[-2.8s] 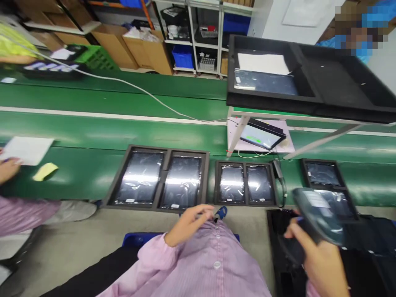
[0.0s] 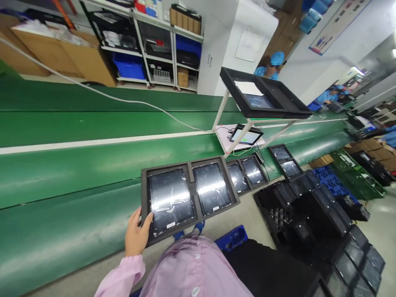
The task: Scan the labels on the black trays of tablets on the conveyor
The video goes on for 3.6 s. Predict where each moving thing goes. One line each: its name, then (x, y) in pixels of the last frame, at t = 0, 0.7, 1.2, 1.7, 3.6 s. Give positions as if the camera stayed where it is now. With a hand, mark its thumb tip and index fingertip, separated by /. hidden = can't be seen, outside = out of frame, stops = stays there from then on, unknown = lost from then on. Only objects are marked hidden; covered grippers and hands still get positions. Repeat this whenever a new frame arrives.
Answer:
handheld barcode scanner: hidden (259, 212) (178, 248) (178, 249) (240, 182)
black tray with two tablets: (192, 196) (189, 195) (188, 191) (188, 191) (183, 197)
left hand: (151, 213)/(145, 205) (153, 214)/(148, 202) (150, 214)/(147, 203) (149, 214)/(147, 203) (145, 212)/(137, 213)

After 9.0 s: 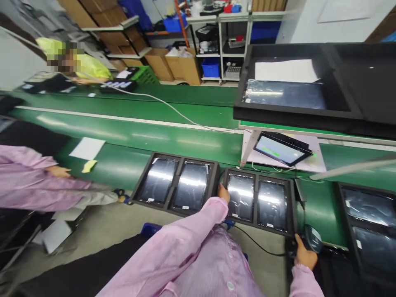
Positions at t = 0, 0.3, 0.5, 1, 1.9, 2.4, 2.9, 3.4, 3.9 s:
handheld barcode scanner: (311, 239) (278, 240) (250, 240) (178, 233) (139, 220) (145, 220) (209, 227) (238, 248) (340, 276)
black tray with two tablets: (175, 183) (175, 183) (175, 183) (183, 184) (181, 183) (180, 182) (172, 185) (180, 201) (263, 209)

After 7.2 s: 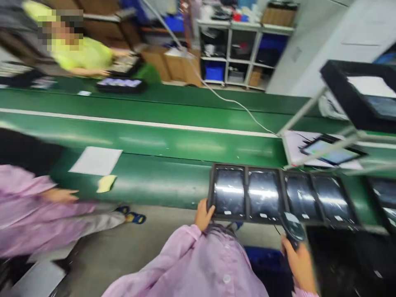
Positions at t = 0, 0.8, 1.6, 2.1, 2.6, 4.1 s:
handheld barcode scanner: (293, 229) (276, 238) (272, 240) (237, 234) (236, 234) (328, 233)
black tray with two tablets: (246, 194) (247, 193) (248, 194) (248, 193) (248, 193) (272, 205)
left hand: (213, 206)/(211, 199) (213, 207)/(210, 201) (211, 207)/(210, 201) (209, 207)/(211, 202) (210, 208)/(212, 202) (231, 199)/(223, 193)
right hand: (282, 237)/(287, 246) (268, 245)/(271, 251) (263, 249)/(266, 253) (231, 246)/(232, 240) (231, 246)/(232, 240) (320, 233)/(315, 229)

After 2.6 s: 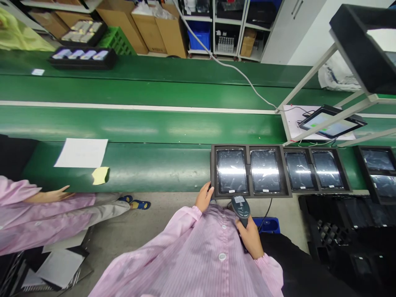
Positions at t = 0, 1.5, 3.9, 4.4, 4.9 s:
handheld barcode scanner: (240, 208) (321, 197) (275, 206) hidden hidden
black tray with two tablets: (249, 171) (267, 179) (318, 167) stops
left hand: (212, 188)/(213, 182) (233, 177)/(223, 173) (214, 189)/(211, 183) stops
right hand: (237, 218)/(237, 213) (315, 197)/(309, 195) (269, 213)/(271, 216) unknown

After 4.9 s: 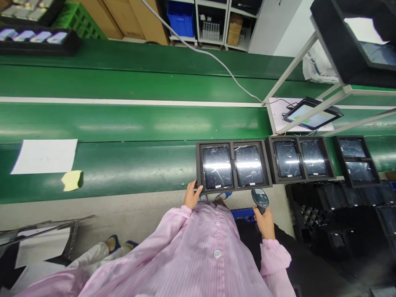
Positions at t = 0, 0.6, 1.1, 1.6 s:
handheld barcode scanner: hidden (225, 200) (263, 190) hidden
left hand: (201, 186)/(199, 180) (202, 185)/(198, 180) (202, 182)/(199, 175) (200, 176)/(198, 172)

